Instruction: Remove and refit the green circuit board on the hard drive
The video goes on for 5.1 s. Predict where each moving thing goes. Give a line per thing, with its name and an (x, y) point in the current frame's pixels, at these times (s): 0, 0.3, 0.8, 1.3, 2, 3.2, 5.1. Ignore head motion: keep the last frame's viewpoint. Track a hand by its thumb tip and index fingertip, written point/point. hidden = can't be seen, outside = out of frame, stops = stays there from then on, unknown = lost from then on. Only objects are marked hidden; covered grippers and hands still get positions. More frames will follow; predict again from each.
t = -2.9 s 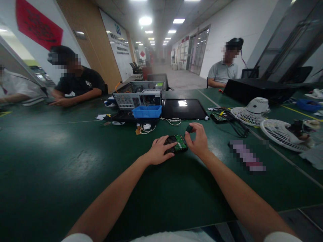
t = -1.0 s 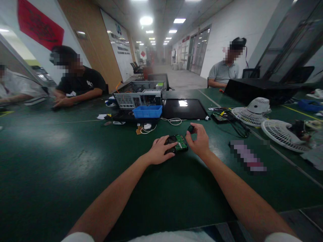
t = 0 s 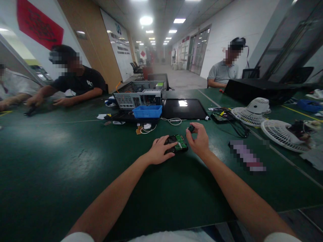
black hard drive: (176, 144) (176, 144) (176, 144) (176, 144) (179, 147) (175, 164) (83, 139)
green circuit board: (181, 143) (181, 143) (181, 143) (181, 143) (185, 146) (185, 154) (107, 141)
dark-handled screwdriver: (191, 128) (190, 129) (191, 128) (198, 129) (190, 138) (186, 139) (193, 141)
left hand: (174, 154)/(178, 143) (174, 155)/(178, 143) (174, 155)/(178, 143) (174, 155)/(173, 138) (178, 158)/(178, 134) (168, 145)/(187, 161) (92, 129)/(94, 135)
right hand: (188, 131)/(191, 123) (187, 132)/(191, 123) (187, 132)/(193, 121) (194, 130)/(194, 125) (182, 141)/(185, 141) (181, 141)/(179, 145) (186, 136)/(185, 135)

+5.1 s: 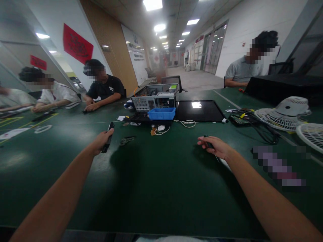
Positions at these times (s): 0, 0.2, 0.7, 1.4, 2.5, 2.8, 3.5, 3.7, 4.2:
black hard drive: (108, 138) (126, 140) (183, 159) (189, 156) stops
green circuit board: (127, 140) (127, 140) (127, 140) (127, 140) (127, 140) (137, 141) (191, 145) (192, 147) (196, 141)
dark-handled screwdriver: (209, 145) (208, 145) (203, 141) (203, 141) (206, 141) (206, 141) (207, 145) (206, 139) (210, 138)
left hand: (115, 130)/(116, 135) (123, 129)/(133, 134) (183, 144)/(183, 150) (187, 134)/(186, 144) (125, 142)/(120, 138) unknown
right hand: (201, 139)/(200, 138) (199, 141)/(198, 139) (195, 142)/(194, 140) (195, 142)/(200, 146) (200, 146)/(201, 142) (199, 146)/(200, 143) (197, 138)/(193, 142) (197, 142)/(196, 140) (200, 139)/(203, 139)

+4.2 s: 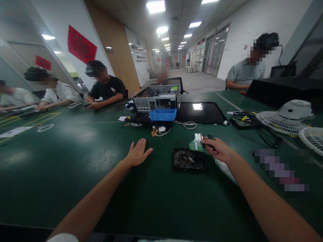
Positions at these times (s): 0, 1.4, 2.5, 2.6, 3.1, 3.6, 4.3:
black hard drive: (190, 160) (190, 160) (192, 161) (191, 160) (191, 151) stops
green circuit board: (197, 143) (197, 143) (203, 145) (203, 145) (198, 149) stops
left hand: (150, 149)/(146, 139) (146, 141)/(141, 137) (191, 171)/(185, 153) (194, 173)/(186, 150) (192, 159)/(185, 144) (200, 170)/(201, 161) (200, 170)/(200, 157)
right hand: (201, 141)/(203, 141) (202, 141)/(205, 140) (207, 142)/(210, 140) (207, 142)/(209, 139) (202, 146)/(200, 138) stops

